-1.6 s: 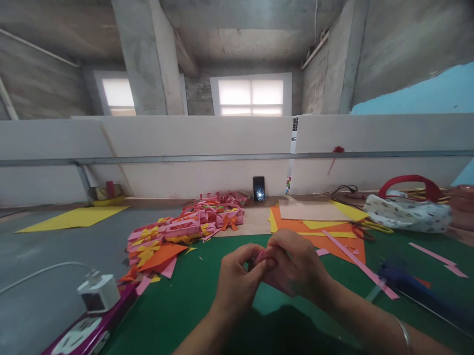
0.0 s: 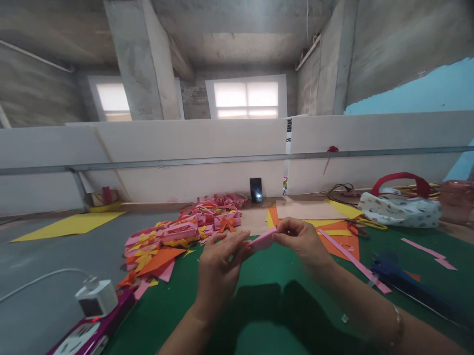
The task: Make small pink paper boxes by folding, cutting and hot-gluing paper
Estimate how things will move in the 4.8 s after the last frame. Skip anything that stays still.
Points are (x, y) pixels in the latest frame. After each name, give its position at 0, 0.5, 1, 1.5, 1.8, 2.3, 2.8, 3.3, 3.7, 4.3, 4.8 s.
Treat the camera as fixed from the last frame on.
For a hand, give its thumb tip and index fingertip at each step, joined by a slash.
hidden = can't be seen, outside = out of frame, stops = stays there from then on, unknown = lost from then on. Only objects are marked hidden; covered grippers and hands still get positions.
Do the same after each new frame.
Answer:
folded pink paper box: (261, 241) (260, 254) (258, 265) (257, 275) (260, 270) (255, 253) (261, 256) (258, 252) (254, 249) stops
left hand: (250, 249)/(251, 234) (249, 250)/(248, 234) (254, 254)/(255, 256) (258, 261)/(258, 264) (256, 257)/(258, 247) (251, 261)/(245, 233) (256, 270)/(256, 242) (252, 264)/(251, 242) (248, 249)/(248, 240) (251, 257)/(251, 242) (255, 251)/(250, 241)
right hand: (270, 235)/(277, 236) (270, 235)/(277, 236) (263, 248)/(261, 240) (265, 257)/(258, 264) (269, 253)/(267, 258) (270, 238)/(263, 239) (271, 231)/(271, 244) (268, 239)/(261, 231) (272, 252)/(258, 239) (266, 238)/(264, 228) (264, 242)/(265, 235)

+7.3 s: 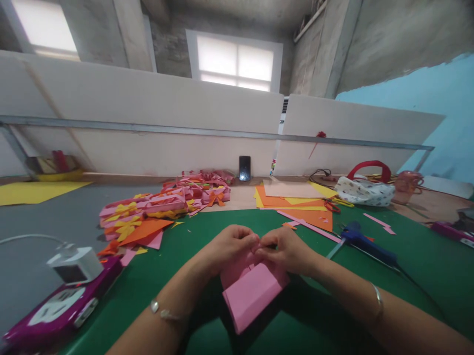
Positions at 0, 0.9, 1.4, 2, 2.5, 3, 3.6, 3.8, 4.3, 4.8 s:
folded pink paper box: (252, 286) (255, 281) (258, 276) (260, 274) (252, 267) (252, 266) (251, 265) (251, 265) (253, 262) (253, 259)
left hand: (259, 238)/(254, 251) (258, 254)/(262, 252) (257, 249)/(259, 237) (262, 240)/(261, 240) (258, 231)/(260, 232) (254, 231)/(257, 234) (251, 229)/(256, 232) (252, 228)/(256, 233) (259, 229)/(258, 226) (260, 237)/(260, 232)
right hand: (258, 254)/(265, 263) (352, 239)/(348, 233) (270, 243)/(254, 234) (264, 234)/(265, 231) (267, 241)/(260, 236) (271, 238)/(262, 242) (267, 238)/(260, 232) (266, 238)/(258, 235) (264, 236)/(258, 232) (262, 237)/(262, 240)

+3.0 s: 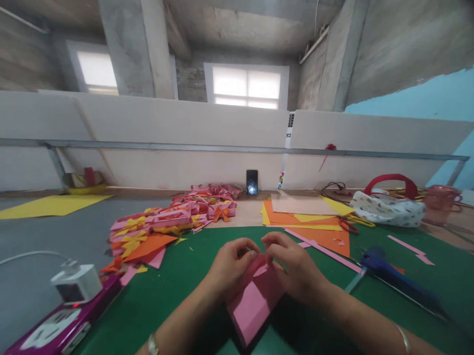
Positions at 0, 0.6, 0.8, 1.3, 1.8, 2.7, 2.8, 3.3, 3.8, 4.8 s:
folded pink paper box: (256, 298) (255, 296) (254, 296) (257, 292) (257, 288) (261, 283) (265, 278) (266, 269) (268, 271) (276, 277)
left hand: (258, 255)/(262, 258) (256, 252)/(261, 256) (256, 251)/(260, 256) (264, 253)/(263, 249) (265, 262)/(265, 256) (248, 257)/(255, 240) (245, 257)/(256, 242) (252, 252)/(255, 236) (252, 252)/(257, 253) (258, 259)/(267, 255)
right hand: (277, 263)/(268, 268) (274, 264)/(265, 256) (272, 263)/(263, 259) (269, 260)/(264, 255) (268, 262)/(268, 265) (271, 260)/(264, 247) (274, 257)/(266, 252) (276, 255)/(268, 251) (283, 263)/(259, 259) (272, 253)/(263, 254)

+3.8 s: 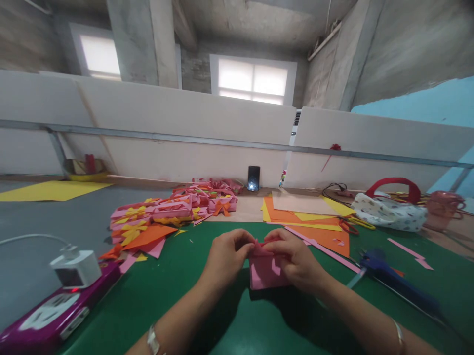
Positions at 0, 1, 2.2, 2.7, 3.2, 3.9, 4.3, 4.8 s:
folded pink paper box: (267, 266) (275, 273) (276, 276) (276, 280) (278, 278) (279, 274) (278, 275) (274, 265)
left hand: (252, 248)/(257, 248) (258, 255)/(267, 251) (266, 250)/(268, 250) (260, 260)/(268, 250) (263, 265)/(269, 256) (272, 254)/(269, 252) (272, 253)/(270, 252) (265, 250)/(268, 250)
right hand: (283, 260)/(259, 255) (272, 249)/(264, 250) (278, 249)/(267, 239) (275, 252)/(267, 258) (275, 254)/(268, 261) (278, 247)/(269, 254) (270, 251)/(272, 254) (270, 251)/(268, 242)

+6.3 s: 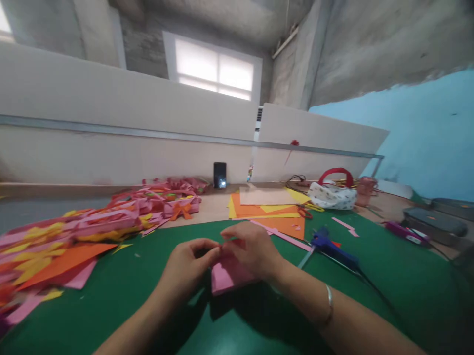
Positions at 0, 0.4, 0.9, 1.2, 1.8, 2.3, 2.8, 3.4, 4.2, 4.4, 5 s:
folded pink paper box: (233, 270) (226, 278) (227, 276) (227, 280) (239, 279) (243, 282) (245, 282) stops
blue hot glue gun: (331, 248) (331, 248) (334, 229) (283, 202) (270, 237) (263, 248) (263, 244) (264, 244) (263, 243) (264, 242) (266, 237)
left hand: (224, 251)/(223, 254) (212, 259)/(218, 239) (211, 267)/(222, 254) (208, 264)/(219, 257) (218, 263)/(224, 265) (222, 266)/(226, 269) (226, 265)/(230, 273) (236, 272)/(238, 282) (233, 267)/(238, 265) (232, 268)/(236, 274) (234, 267)/(241, 269)
right hand: (228, 242)/(221, 236) (313, 232)/(307, 224) (337, 238)/(335, 235) (282, 212)/(279, 218) (270, 248)/(271, 252) (268, 259)/(270, 260) (267, 255)/(264, 259) (265, 256)/(258, 259) (265, 257)/(255, 257) (266, 256)/(256, 256) (269, 250)/(256, 245)

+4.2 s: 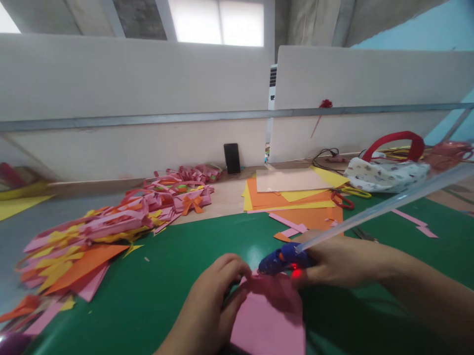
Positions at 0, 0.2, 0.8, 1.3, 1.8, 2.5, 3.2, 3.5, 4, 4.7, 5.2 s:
folded pink paper box: (268, 316) (268, 313) (269, 311) (265, 317) (280, 319) (282, 323) (277, 321) (277, 329) (276, 327) stops
blue hot glue gun: (287, 259) (289, 259) (293, 251) (305, 230) (313, 239) (281, 254) (303, 219) (324, 266) (305, 278) (309, 268) (312, 260)
left hand: (248, 286)/(255, 283) (246, 287)/(252, 296) (249, 286)/(259, 285) (254, 288)/(260, 287) (266, 283)/(256, 295) (264, 289)/(267, 291) (258, 275)/(267, 280) (257, 274)/(266, 284) (256, 271)/(265, 280) (255, 269)/(262, 278) (260, 277)/(266, 274)
right hand: (292, 290)/(277, 281) (293, 289)/(277, 281) (297, 277)/(278, 263) (303, 251)/(298, 248) (314, 263)/(302, 255) (282, 273)/(283, 268) (297, 246)/(297, 245) (341, 300)/(334, 302) (320, 318)/(311, 308) (315, 303)/(300, 289) (318, 286)/(308, 275)

